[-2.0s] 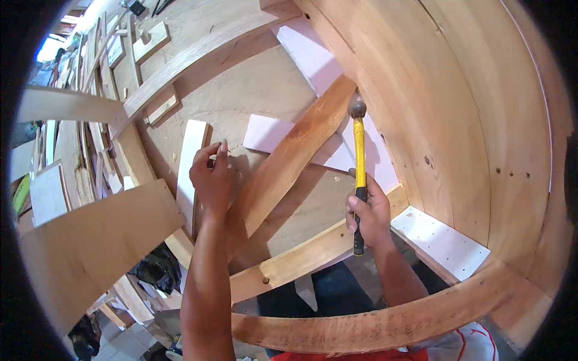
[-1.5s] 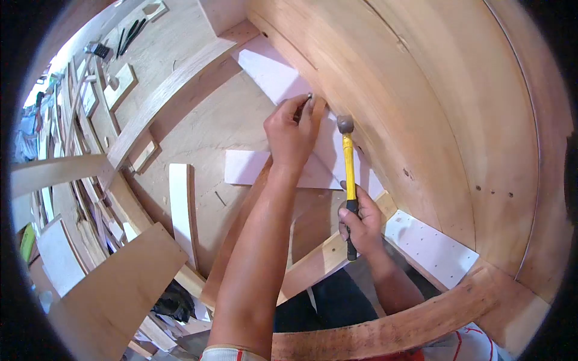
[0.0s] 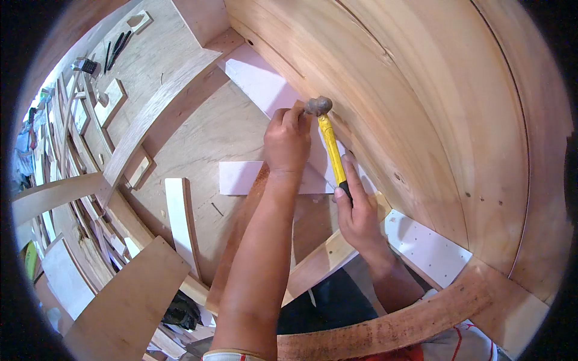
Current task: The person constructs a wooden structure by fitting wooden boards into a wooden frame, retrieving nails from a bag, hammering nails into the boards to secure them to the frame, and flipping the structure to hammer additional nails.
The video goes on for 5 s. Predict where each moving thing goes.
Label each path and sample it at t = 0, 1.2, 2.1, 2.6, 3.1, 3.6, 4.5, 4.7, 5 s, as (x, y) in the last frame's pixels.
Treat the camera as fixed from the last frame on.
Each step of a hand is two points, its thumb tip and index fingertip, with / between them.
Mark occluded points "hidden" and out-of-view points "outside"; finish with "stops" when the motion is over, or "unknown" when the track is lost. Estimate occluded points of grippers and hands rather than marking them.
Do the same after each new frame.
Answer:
yellow-handled hammer: (335, 158) (339, 146) (339, 156) (338, 155) (337, 150) (336, 150) (348, 167) (349, 165) (342, 160)
left hand: (304, 116)/(300, 110) (305, 118)/(296, 104) (280, 133)/(277, 147) (282, 132)/(271, 141) (282, 145)/(273, 144) (283, 146)/(274, 147) (305, 118)/(298, 97) (310, 115)/(301, 105) (305, 115)/(299, 113)
right hand: (340, 189)/(347, 156) (342, 186)/(351, 153) (342, 192)/(348, 162) (341, 193)/(347, 162) (341, 187)/(346, 157) (340, 190)/(346, 159) (353, 202)/(359, 173) (353, 201)/(359, 172) (348, 196)/(353, 167)

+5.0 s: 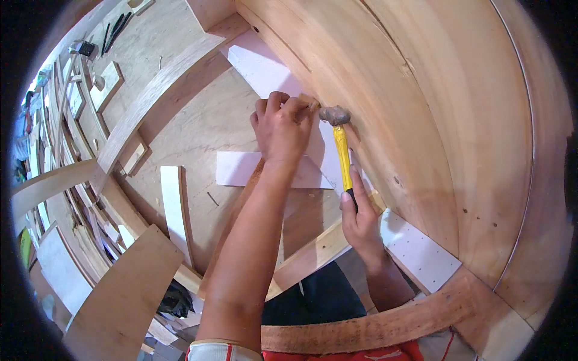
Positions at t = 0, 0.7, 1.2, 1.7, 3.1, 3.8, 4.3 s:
yellow-handled hammer: (343, 159) (335, 148) (348, 153) (333, 151) (355, 157) (331, 148) (323, 150)
left hand: (309, 109)/(302, 107) (305, 112)/(301, 106) (279, 143)/(265, 129) (279, 158)/(267, 141) stops
right hand: (346, 195)/(354, 167) (338, 188)/(350, 156) (350, 194)/(361, 163) (338, 190)/(346, 161) (343, 193)/(355, 166) (334, 188)/(341, 157) (331, 185)/(336, 155)

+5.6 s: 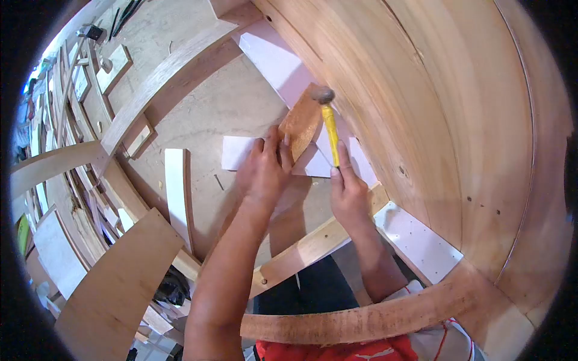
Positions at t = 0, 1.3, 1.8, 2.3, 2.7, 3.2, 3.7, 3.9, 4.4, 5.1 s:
yellow-handled hammer: (332, 136) (333, 135) (355, 140) (328, 132) (334, 131) (345, 128) (332, 129) (330, 132) (321, 154) (296, 187)
left hand: (284, 144)/(275, 130) (284, 143)/(274, 129) (283, 142)/(275, 129) (283, 140)/(274, 126) (282, 144)/(273, 130) (283, 142)/(275, 128) (283, 145)/(275, 130) (284, 141)/(276, 129) (239, 147)/(230, 140) (223, 185)/(222, 177)
right hand: (336, 175)/(345, 146) (336, 174)/(345, 145) (344, 174)/(358, 144) (336, 168)/(341, 136) (339, 166)/(347, 135) (343, 164)/(353, 132) (337, 163)/(344, 131) (334, 167)/(344, 135) (328, 181)/(335, 158) (309, 214)/(310, 192)

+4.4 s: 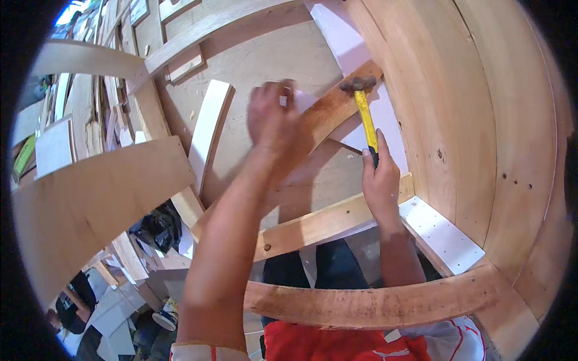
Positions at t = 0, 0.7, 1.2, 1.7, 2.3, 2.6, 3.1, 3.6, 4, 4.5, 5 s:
yellow-handled hammer: (368, 124) (337, 146) (341, 152) (322, 148) (241, 152) (229, 168) (221, 227) (238, 225) (245, 238) (241, 243) (240, 244)
small steel nail: hidden hidden hidden (246, 131) (233, 186) (222, 202) (193, 252) (179, 280) (198, 235) (200, 233) (202, 237)
left hand: (292, 91)/(284, 83) (260, 128)/(261, 121) (256, 125)/(252, 126) (247, 135)/(243, 123) (228, 177)/(215, 161) (219, 203)/(216, 195) (228, 299)/(219, 303) (180, 285)/(178, 283) (199, 237)/(198, 235) (201, 237)/(199, 234) (203, 241)/(201, 239)
right hand: (368, 151)/(380, 132) (343, 178)/(349, 156) (348, 185)/(353, 163) (322, 188)/(328, 169) (234, 187)/(243, 187) (233, 209)/(239, 206) (240, 255)/(238, 239) (260, 247)/(256, 229) (265, 259)/(262, 244) (261, 264)/(258, 249) (261, 264)/(254, 247)

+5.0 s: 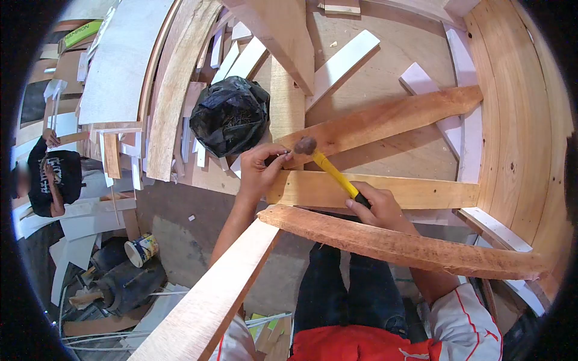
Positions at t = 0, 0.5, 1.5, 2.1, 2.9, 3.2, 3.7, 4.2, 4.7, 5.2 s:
yellow-handled hammer: (335, 174) (336, 175) (331, 171) (329, 166) (330, 164) (330, 164) (327, 163) (337, 168) (325, 160) (320, 156)
left hand: (286, 156)/(286, 153) (287, 158)/(286, 154) (287, 153)/(285, 148) (287, 153)/(286, 149) (273, 139)/(268, 145) (275, 136)/(266, 143) (275, 136)/(270, 143) stops
right hand: (349, 205)/(348, 184) (350, 205)/(349, 179) (344, 203)/(342, 167) (344, 200)/(340, 165) (351, 193)/(345, 162) (349, 194)/(341, 164) (345, 193)/(338, 160) (350, 196)/(341, 165) (346, 194)/(338, 160) (349, 190)/(336, 156)

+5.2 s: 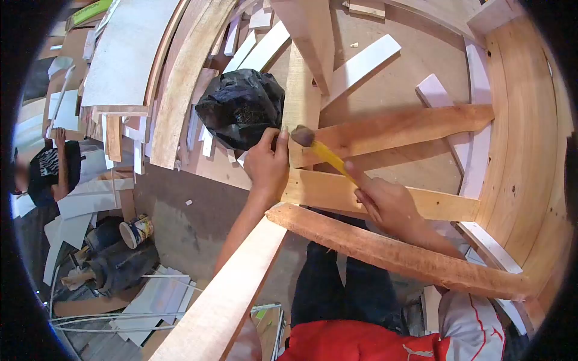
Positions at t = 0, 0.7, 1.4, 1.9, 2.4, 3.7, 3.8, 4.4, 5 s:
yellow-handled hammer: (334, 161) (338, 166) (327, 171) (330, 168) (368, 176) (325, 269) (299, 265) (226, 125) (227, 136)
left hand: (285, 132)/(282, 137) (285, 132)/(281, 136) (285, 132)/(281, 136) (285, 132)/(281, 138) (286, 158)/(278, 147) (260, 243)/(264, 228) (248, 245)/(253, 229) (196, 197)/(227, 195) (231, 175)/(230, 166)
right hand: (358, 196)/(351, 163) (356, 196)/(346, 165) (350, 199)/(341, 167) (353, 199)/(345, 167) (387, 204)/(393, 184) (328, 312)/(340, 303) (305, 312)/(316, 299) (210, 184)/(217, 157) (188, 287)/(176, 267)

